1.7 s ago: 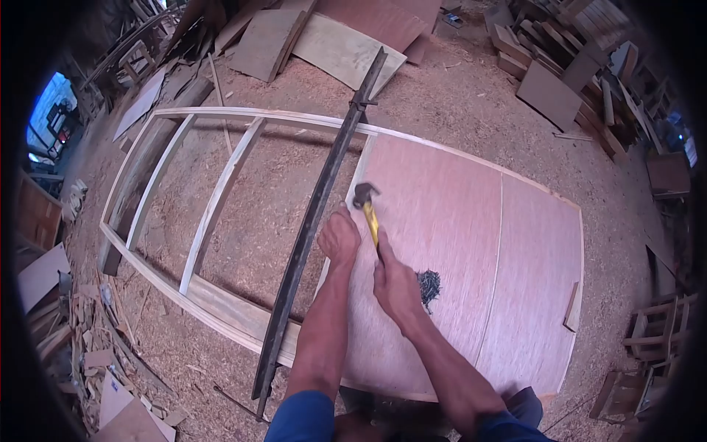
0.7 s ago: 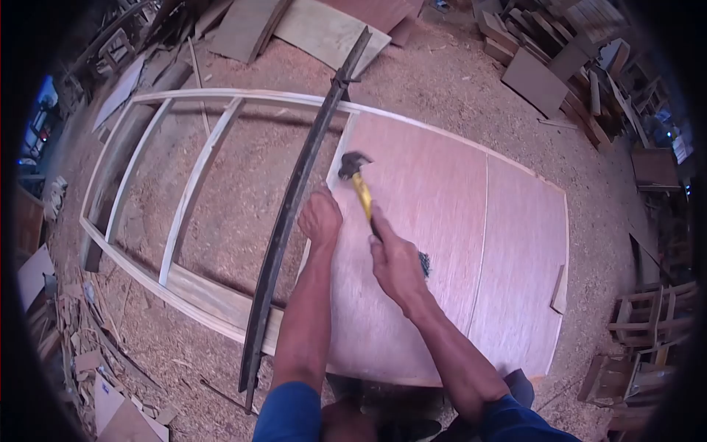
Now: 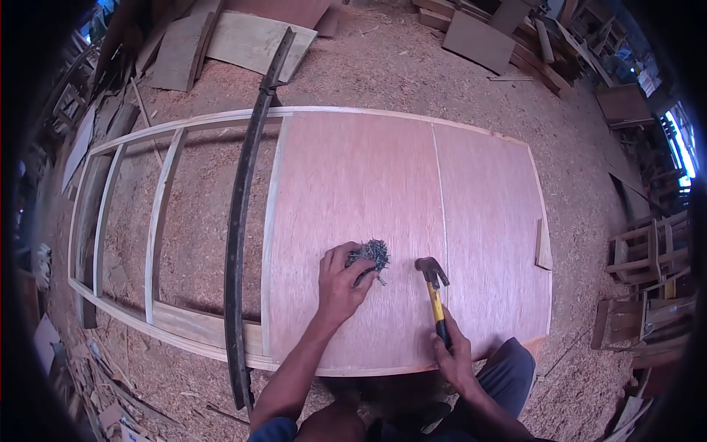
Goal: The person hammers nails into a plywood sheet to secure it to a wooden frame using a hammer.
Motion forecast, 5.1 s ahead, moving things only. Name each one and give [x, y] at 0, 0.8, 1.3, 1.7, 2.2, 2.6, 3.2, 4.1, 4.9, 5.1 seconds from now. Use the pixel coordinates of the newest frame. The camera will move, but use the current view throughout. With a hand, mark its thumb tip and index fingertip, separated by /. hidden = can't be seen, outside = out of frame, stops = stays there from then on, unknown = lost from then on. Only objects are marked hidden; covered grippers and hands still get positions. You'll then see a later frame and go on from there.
claw hammer with yellow and black handle: [435, 298] [331, 263] [305, 237] [303, 240] [288, 251] [290, 237] [382, 337] [395, 344] [331, 362] [317, 363]
left hand: [375, 277]/[372, 261] [273, 243]/[273, 235] [268, 243]/[260, 235] [264, 250]/[270, 265] [262, 249]/[266, 262] [262, 248]/[266, 261] [334, 268]/[333, 251] [370, 250]/[370, 242] [272, 352]/[270, 348] [274, 350]/[271, 344]
right hand: [438, 338]/[445, 309] [353, 308]/[351, 268] [326, 296]/[323, 249] [323, 293]/[319, 250] [324, 290]/[311, 251] [320, 283]/[306, 244] [400, 373]/[396, 344] [411, 379]/[408, 354] [357, 384]/[341, 363] [346, 389]/[329, 367]

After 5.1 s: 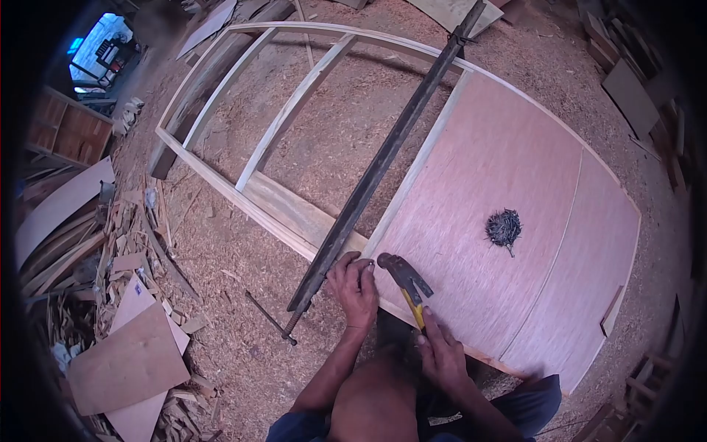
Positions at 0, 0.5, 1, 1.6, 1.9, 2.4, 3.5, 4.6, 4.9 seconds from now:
claw hammer with yellow and black handle: [412, 301] [430, 322] [394, 280] [388, 292] [463, 330] [458, 337] [459, 334] [429, 263] [427, 242]
left hand: [369, 269]/[369, 262] [360, 284]/[344, 262] [361, 283]/[344, 260] [363, 282]/[343, 259] [416, 266]/[418, 244] [519, 249]/[520, 222] [512, 221]/[521, 212] [390, 231]/[390, 225] [386, 232]/[386, 220]
right hand: [420, 339]/[425, 308] [422, 350]/[429, 330] [412, 325]/[407, 296] [414, 332]/[405, 306] [459, 366]/[470, 341] [460, 367]/[469, 344] [457, 364]/[467, 340] [433, 306]/[440, 270] [436, 301]/[445, 262]

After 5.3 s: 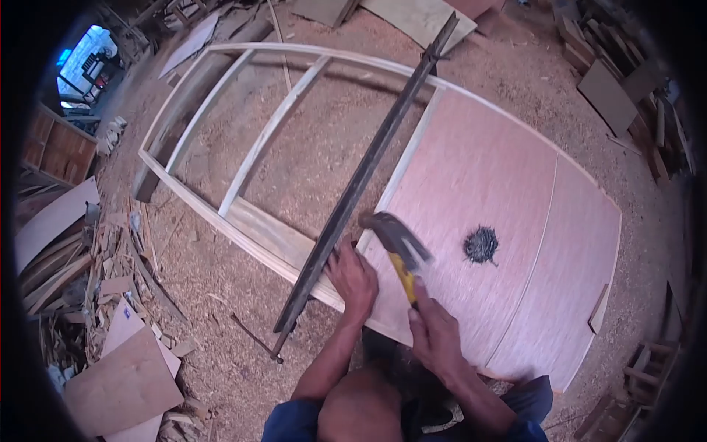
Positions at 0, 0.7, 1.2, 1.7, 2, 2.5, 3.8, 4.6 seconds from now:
claw hammer with yellow and black handle: [402, 265] [402, 274] [452, 185] [445, 266] [451, 331] [452, 335] [471, 244] [415, 240]
left hand: [359, 255]/[351, 236] [350, 250]/[348, 240] [366, 247]/[359, 239] [375, 247]/[369, 229] [467, 230]/[468, 220] [479, 218]/[480, 214] [375, 214]/[373, 224] [369, 211]/[364, 210]
right hand: [409, 319]/[410, 284] [413, 314]/[409, 284] [450, 250]/[465, 207] [451, 313]/[459, 278] [449, 369]/[460, 344] [452, 366]/[460, 344] [444, 296]/[463, 260] [427, 282]/[424, 246]

